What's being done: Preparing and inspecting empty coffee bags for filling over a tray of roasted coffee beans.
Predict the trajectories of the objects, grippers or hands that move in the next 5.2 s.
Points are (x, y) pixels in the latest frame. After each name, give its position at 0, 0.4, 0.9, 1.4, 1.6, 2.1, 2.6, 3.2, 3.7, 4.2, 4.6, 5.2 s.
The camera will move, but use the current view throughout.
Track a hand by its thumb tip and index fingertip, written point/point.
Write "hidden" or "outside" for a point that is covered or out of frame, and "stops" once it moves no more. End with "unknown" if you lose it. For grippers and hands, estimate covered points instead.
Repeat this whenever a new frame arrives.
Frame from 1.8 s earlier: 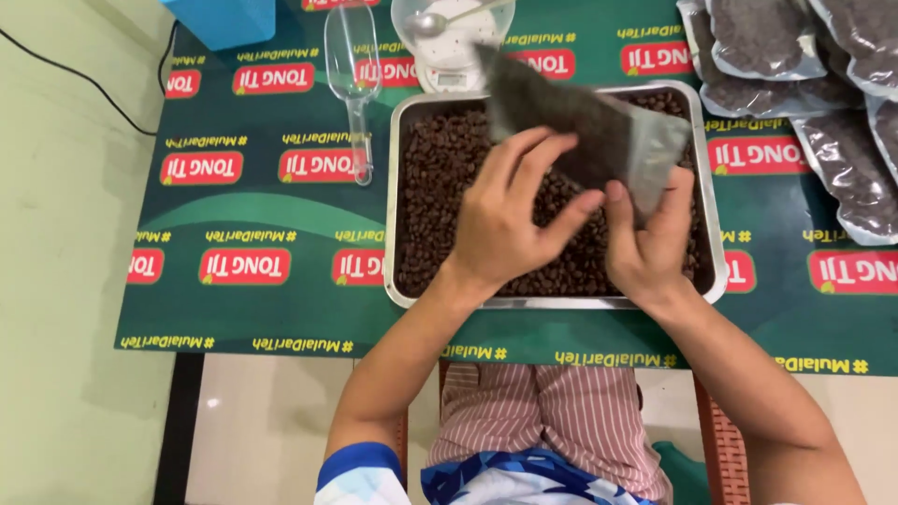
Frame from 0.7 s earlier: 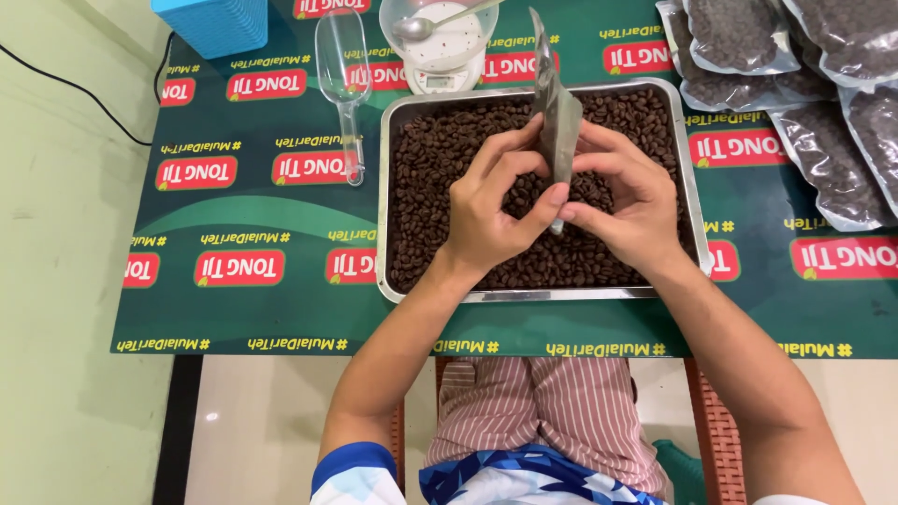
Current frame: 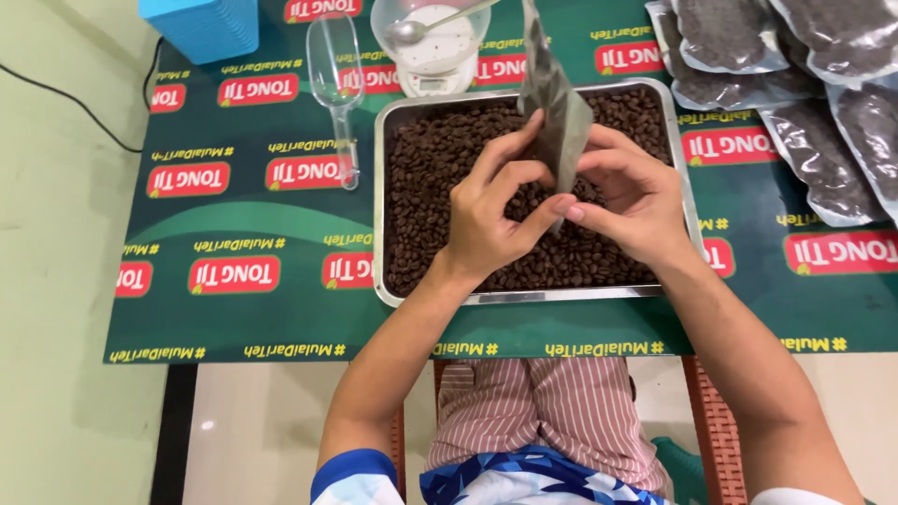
clear and silver coffee bean pouch: (556, 112) (553, 103) (542, 107) (554, 114) (558, 113) (552, 116) (551, 120) (554, 145) (527, 125) (528, 139) (515, 135) (566, 124)
left hand: (573, 197)/(554, 180) (569, 193)/(560, 181) (564, 196)/(545, 186) (559, 197)/(543, 198) (566, 199)/(543, 201) (542, 190)/(527, 211) (544, 188)/(527, 211) (536, 183)/(520, 215) (527, 156)/(525, 182) (565, 218)/(479, 113) (557, 181)/(485, 86) (491, 148)/(422, 65)
right hand: (561, 211)/(571, 167) (564, 205)/(579, 154) (561, 198)/(576, 183) (551, 194)/(547, 191) (557, 194)/(548, 198) (569, 194)/(577, 211) (559, 198)/(572, 209) (607, 180)/(613, 199) (554, 151)/(547, 137) (583, 96)/(585, 108) (590, 153)/(566, 99) (596, 196)/(624, 113)

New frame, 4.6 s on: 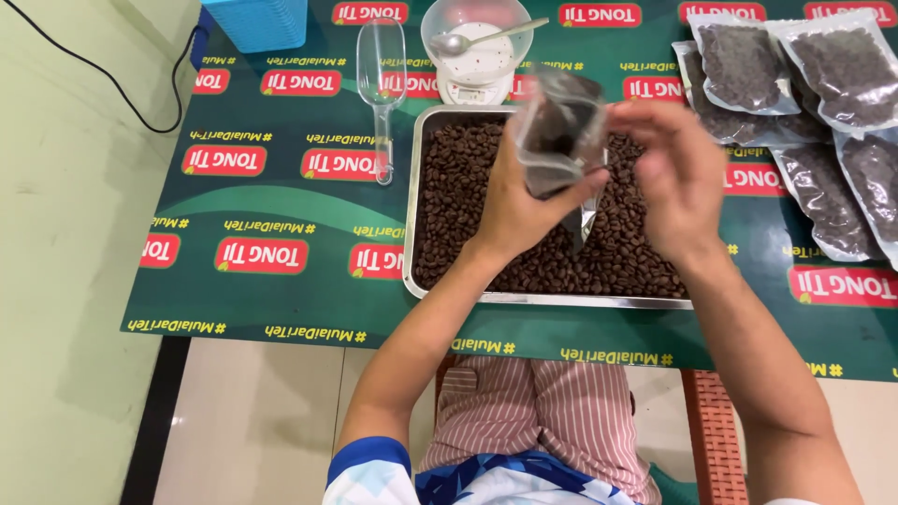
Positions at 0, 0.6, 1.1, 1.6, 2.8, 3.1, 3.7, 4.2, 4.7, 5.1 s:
clear and silver coffee bean pouch: (564, 143) (606, 140) (641, 133) (632, 146) (681, 106) stops
left hand: (601, 188)/(540, 96) (549, 150)/(485, 71) (564, 143)/(562, 140) (575, 161)/(587, 128) (593, 166)/(608, 126) stops
right hand: (647, 160)/(620, 113) (628, 208)/(661, 134) (669, 157)/(667, 123) (696, 130)/(647, 124) (728, 116)/(708, 101) stops

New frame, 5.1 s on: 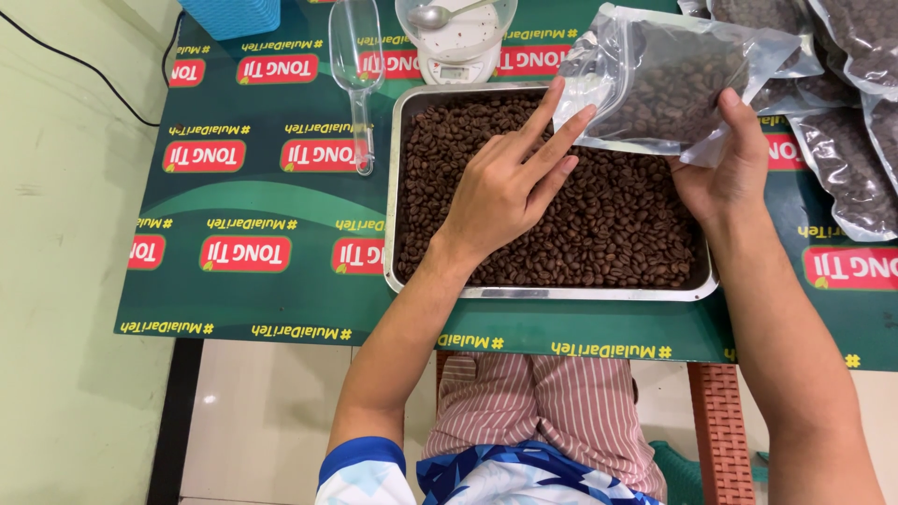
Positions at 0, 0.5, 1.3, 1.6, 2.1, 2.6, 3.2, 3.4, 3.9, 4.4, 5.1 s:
clear and silver coffee bean pouch: (669, 83) (668, 83) (668, 83) (665, 81) (644, 100) (636, 91) (640, 91) (642, 91) (654, 88) (674, 82) (711, 76)
left hand: (574, 157)/(589, 117) (573, 158)/(588, 118) (574, 157)/(588, 118) (575, 162)/(580, 113) (530, 129)/(543, 116) (540, 140)/(547, 132) (537, 141)/(542, 145) (541, 143)/(544, 143) (549, 150)/(560, 127) (546, 152)/(546, 138) (550, 169)/(551, 149)
right hand: (721, 94)/(704, 72) (714, 98)/(701, 75) (711, 100)/(701, 75) (716, 99)/(701, 77) (700, 108)/(698, 79) (676, 114)/(693, 98) (672, 117)/(703, 109) (674, 114)/(691, 84) (673, 107)/(708, 94) (694, 98)/(727, 83) (741, 87)/(767, 77)

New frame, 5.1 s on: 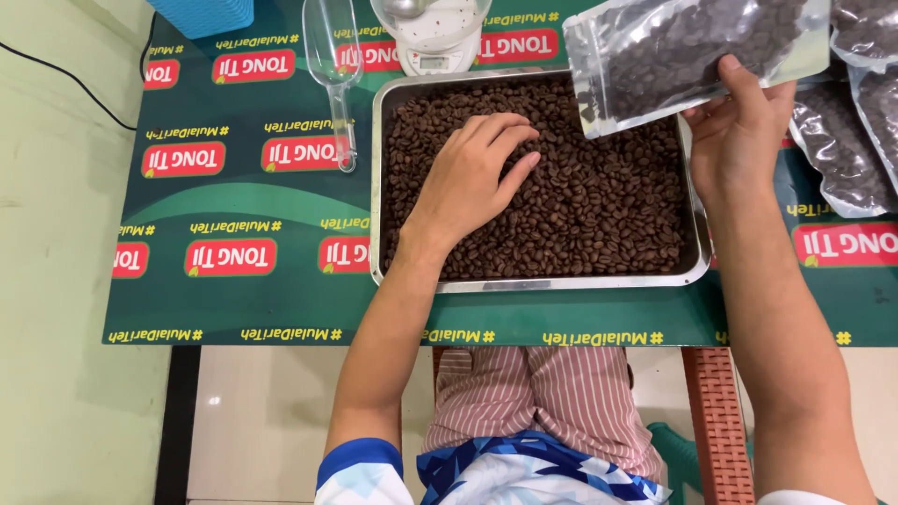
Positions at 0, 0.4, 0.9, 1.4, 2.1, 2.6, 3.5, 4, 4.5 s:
clear and silver coffee bean pouch: (695, 53) (704, 50) (708, 47) (698, 46) (607, 34) (507, 51) (480, 50) (484, 53) (528, 77)
left hand: (533, 156)/(534, 136) (529, 154)/(530, 133) (529, 144)/(515, 84) (473, 100)/(470, 61) (403, 86)/(411, 70) (403, 89)/(413, 90) (380, 81)/(388, 79) (384, 80)/(393, 82) (430, 117)/(424, 136)
right hand: (725, 64)/(752, 53) (735, 62)/(762, 48) (737, 61)/(767, 42) (726, 61)/(755, 50) (641, 30)/(670, 9) (544, 37)/(573, 23) (506, 41)/(529, 20) (516, 45)/(542, 38) (567, 77)/(579, 48)

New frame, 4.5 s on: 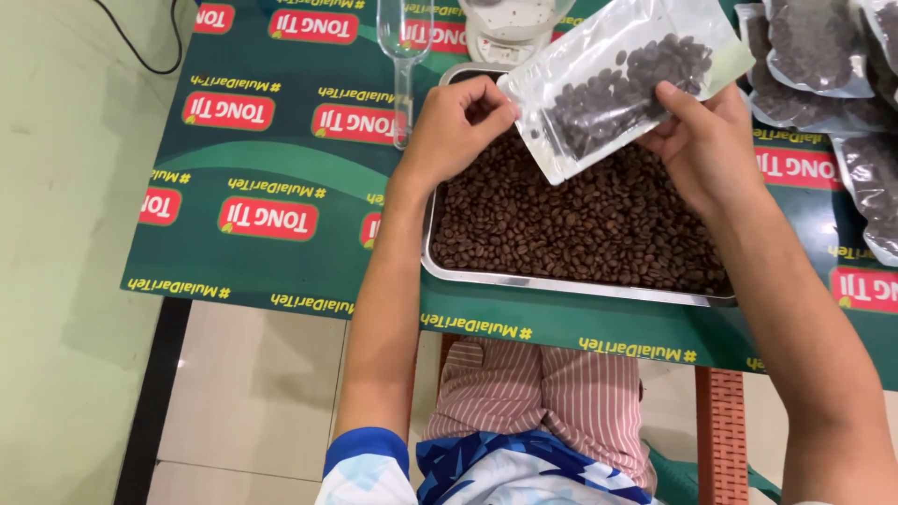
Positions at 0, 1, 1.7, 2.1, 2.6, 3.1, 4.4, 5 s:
clear and silver coffee bean pouch: (623, 81) (708, 109) (743, 106) (758, 108) (757, 107) (725, 105) (778, 94) (789, 103)
left hand: (517, 107)/(505, 124) (594, 173)/(593, 155) (594, 178)/(586, 145) (587, 202)/(599, 172) (593, 174)/(583, 151) (588, 165)/(600, 117) (576, 157)/(588, 132) (577, 158)/(589, 133)
right hand: (660, 87)/(674, 60) (751, 117)/(760, 107) (793, 101)/(795, 100) (814, 101)/(799, 87) (810, 97)/(815, 90) (775, 111)/(780, 101) (821, 98)/(829, 91) (847, 98)/(857, 82)

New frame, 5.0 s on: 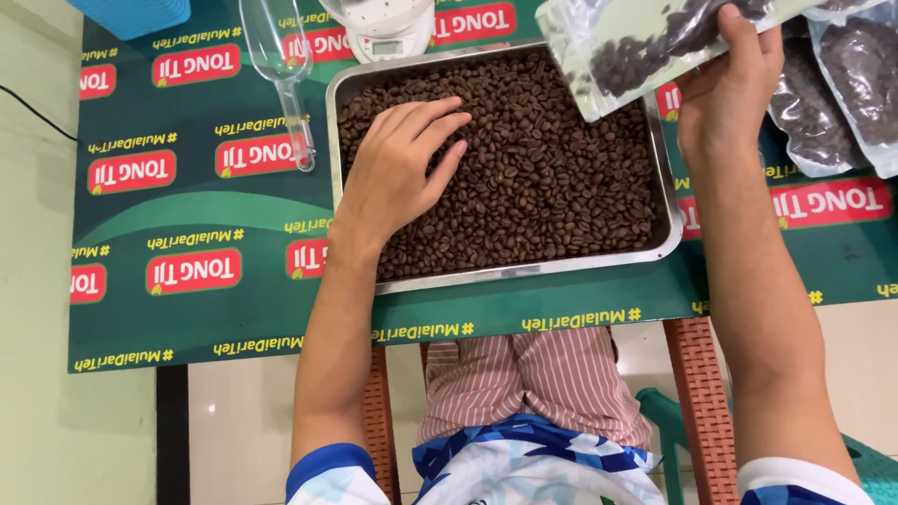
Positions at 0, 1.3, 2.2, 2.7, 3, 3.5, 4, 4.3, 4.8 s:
clear and silver coffee bean pouch: (673, 34) (663, 34) (659, 37) (584, 73) (579, 77) (549, 65) (517, 67) (517, 68) (513, 61)
left hand: (461, 144)/(467, 116) (462, 143)/(468, 117) (459, 143)/(467, 120) (474, 151)/(455, 83) (472, 141)/(451, 84) (440, 109)/(423, 60) (455, 131)/(415, 58) (458, 138)/(443, 78) (465, 149)/(444, 94)
right hand: (726, 16)/outside (742, 3)/outside (739, 4)/outside (626, 59)/(621, 50) (627, 61)/(620, 64) (586, 110)/(600, 49) (571, 131)/(616, 10) (568, 129)/(600, 30) (562, 130)/(569, 62)

